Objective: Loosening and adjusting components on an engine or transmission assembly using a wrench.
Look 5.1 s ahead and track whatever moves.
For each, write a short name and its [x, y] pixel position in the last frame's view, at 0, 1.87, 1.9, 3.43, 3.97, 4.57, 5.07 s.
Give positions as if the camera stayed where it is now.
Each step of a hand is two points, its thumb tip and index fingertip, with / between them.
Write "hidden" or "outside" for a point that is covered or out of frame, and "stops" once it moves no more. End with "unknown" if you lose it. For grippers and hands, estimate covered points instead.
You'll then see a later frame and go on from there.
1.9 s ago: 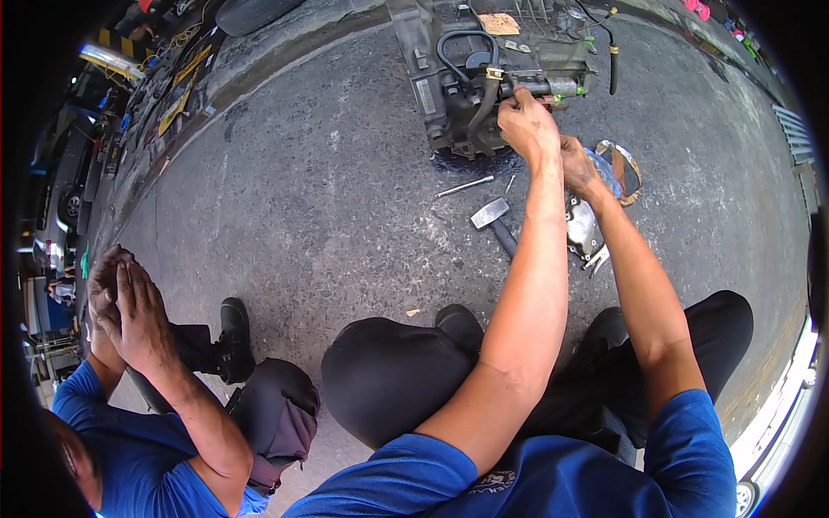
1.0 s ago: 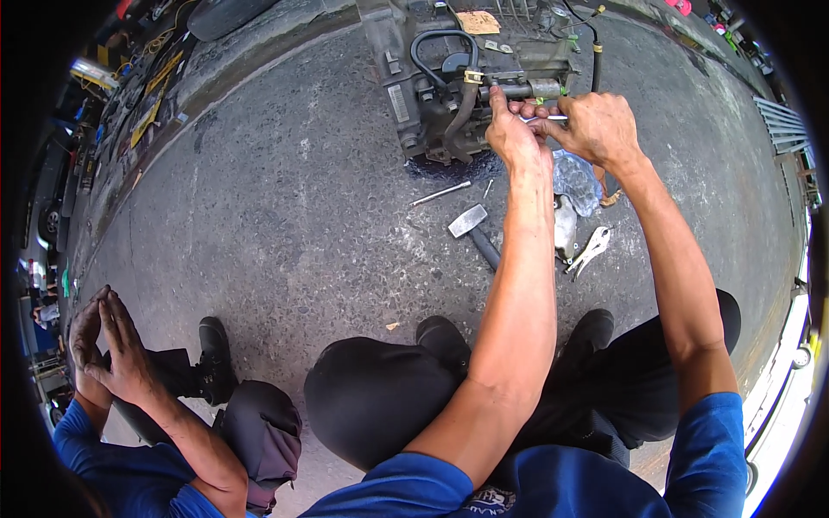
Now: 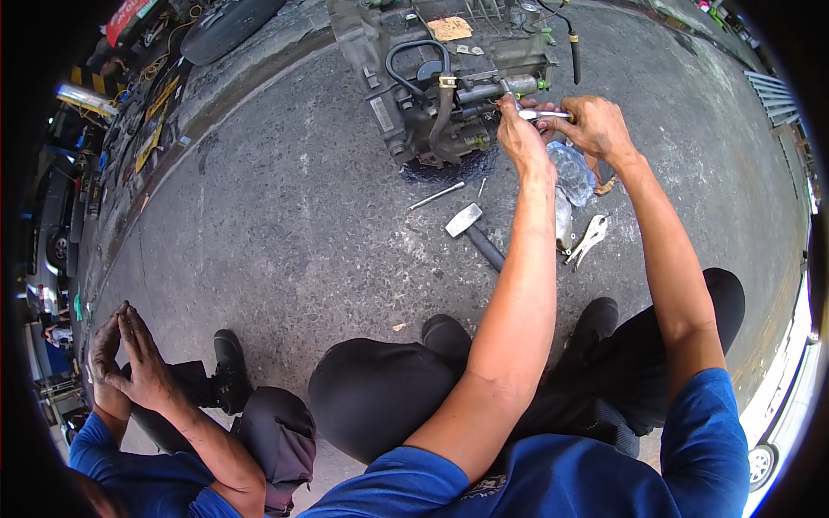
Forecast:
ratchet wrench with socket: [544, 115] [527, 145] [531, 143] [545, 84] [550, 90] [537, 129] [514, 151]
left hand: [502, 96]/[529, 102] [480, 136]/[511, 136] [484, 134]/[514, 136] [520, 65]/[525, 75] [500, 68]/[529, 73] [490, 113]/[521, 128] [478, 149]/[500, 162]
right hand: [547, 124]/[571, 118] [538, 152]/[567, 142] [540, 150]/[568, 142] [540, 88]/[527, 82] [539, 101]/[530, 90] [528, 138]/[526, 130] [506, 138]/[506, 140]

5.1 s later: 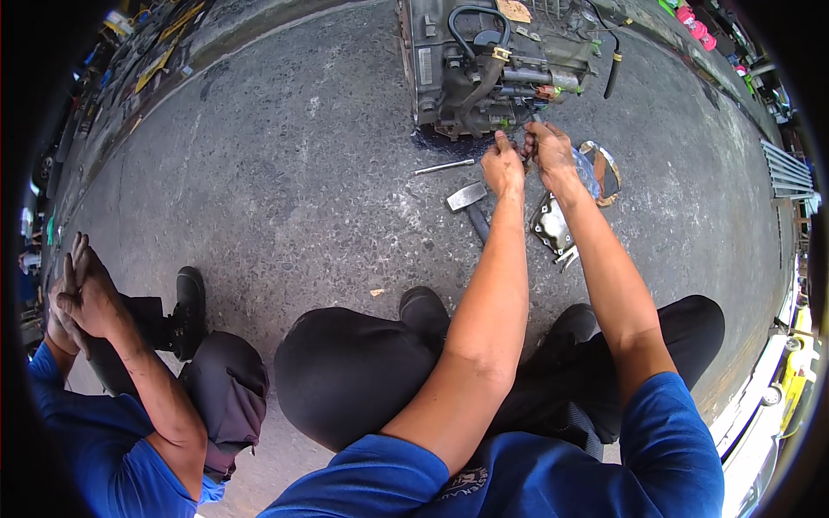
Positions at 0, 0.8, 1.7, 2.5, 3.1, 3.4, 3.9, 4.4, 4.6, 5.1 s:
ratchet wrench with socket: [532, 140] [528, 120] [551, 129] [567, 130] [568, 129] [571, 136] [566, 132] [571, 129] [573, 129] [561, 128]
left hand: [497, 129]/[514, 147] [508, 137]/[524, 150] [514, 115]/[555, 121] [522, 105]/[527, 99] [526, 109]/[528, 102] [527, 107]/[531, 101] [523, 109]/[530, 101] [533, 110]/[531, 100] [529, 103]/[524, 98] [519, 109]/[534, 111]
right hand: [529, 125]/[528, 127] [522, 113]/[532, 118] [569, 126]/[580, 109] [592, 134]/[596, 120] [597, 130]/[597, 116] [590, 144]/[595, 134] [591, 140]/[593, 125] [596, 132]/[596, 115] [597, 131]/[599, 117] [590, 134]/[594, 121]

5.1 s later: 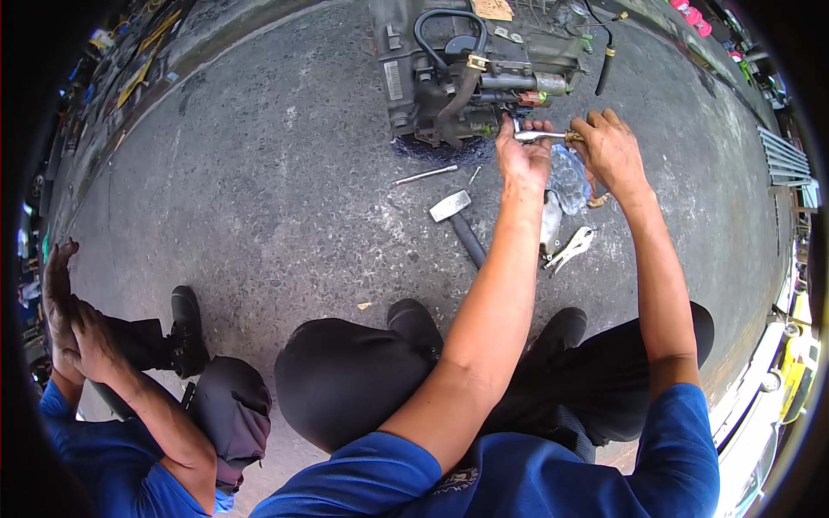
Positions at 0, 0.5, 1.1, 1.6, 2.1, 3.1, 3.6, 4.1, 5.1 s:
right hand: [578, 142]/[582, 128] [559, 156]/[569, 148] [579, 143]/[584, 134] [575, 138]/[581, 134] [579, 137]/[582, 132] [535, 158]/[550, 155] [582, 138]/[586, 128] [579, 137]/[584, 132] [568, 145]/[577, 141]

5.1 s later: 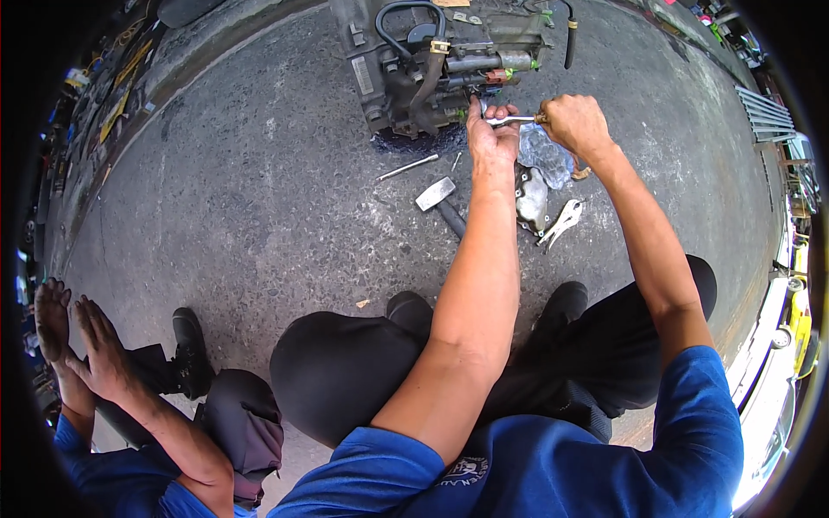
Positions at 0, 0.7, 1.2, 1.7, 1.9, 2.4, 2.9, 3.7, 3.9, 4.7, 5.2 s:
ratchet wrench with socket: [519, 119] [512, 128] [522, 116] [523, 121] [518, 108] [522, 118] [518, 120] [519, 112] [519, 106] [500, 123] [487, 119]
left hand: [467, 97]/[483, 106] [475, 100]/[474, 92] [466, 98]/[481, 97] [473, 98]/[484, 93] [466, 95]/[481, 91] [470, 95]/[485, 99] [478, 96]/[484, 96] [476, 98]/[482, 98] [476, 97]/[481, 95] [457, 102]/[468, 102] [444, 96]/[449, 93]
right hand: [547, 121]/[554, 117] [513, 139]/[518, 137] [551, 114]/[559, 109] [543, 132]/[553, 127] [546, 93]/[550, 86] [552, 117]/[557, 112] [530, 130]/[543, 125] [553, 107]/[558, 107] [555, 105]/[560, 105] [532, 130]/[538, 125] [517, 122]/[526, 119]

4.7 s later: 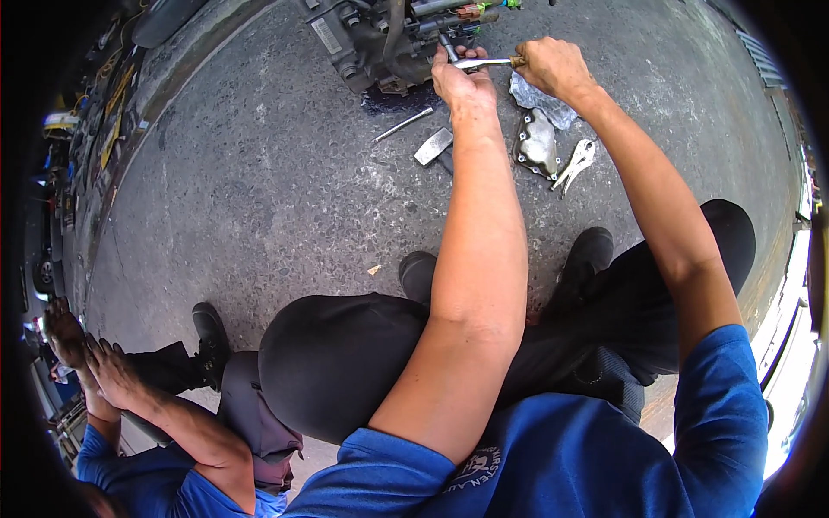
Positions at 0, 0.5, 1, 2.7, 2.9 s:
ratchet wrench with socket: [487, 62] [472, 60] [480, 52] [488, 36] [484, 39]
left hand: [437, 47]/[448, 45] [422, 44]/[426, 41] [423, 37]/[434, 40] [425, 30]/[444, 31] [425, 31]/[441, 33]
right hand: [522, 64]/[528, 59] [505, 59]/[514, 55] [516, 43]/[524, 42] [527, 28]/[531, 26] [522, 28]/[527, 25]

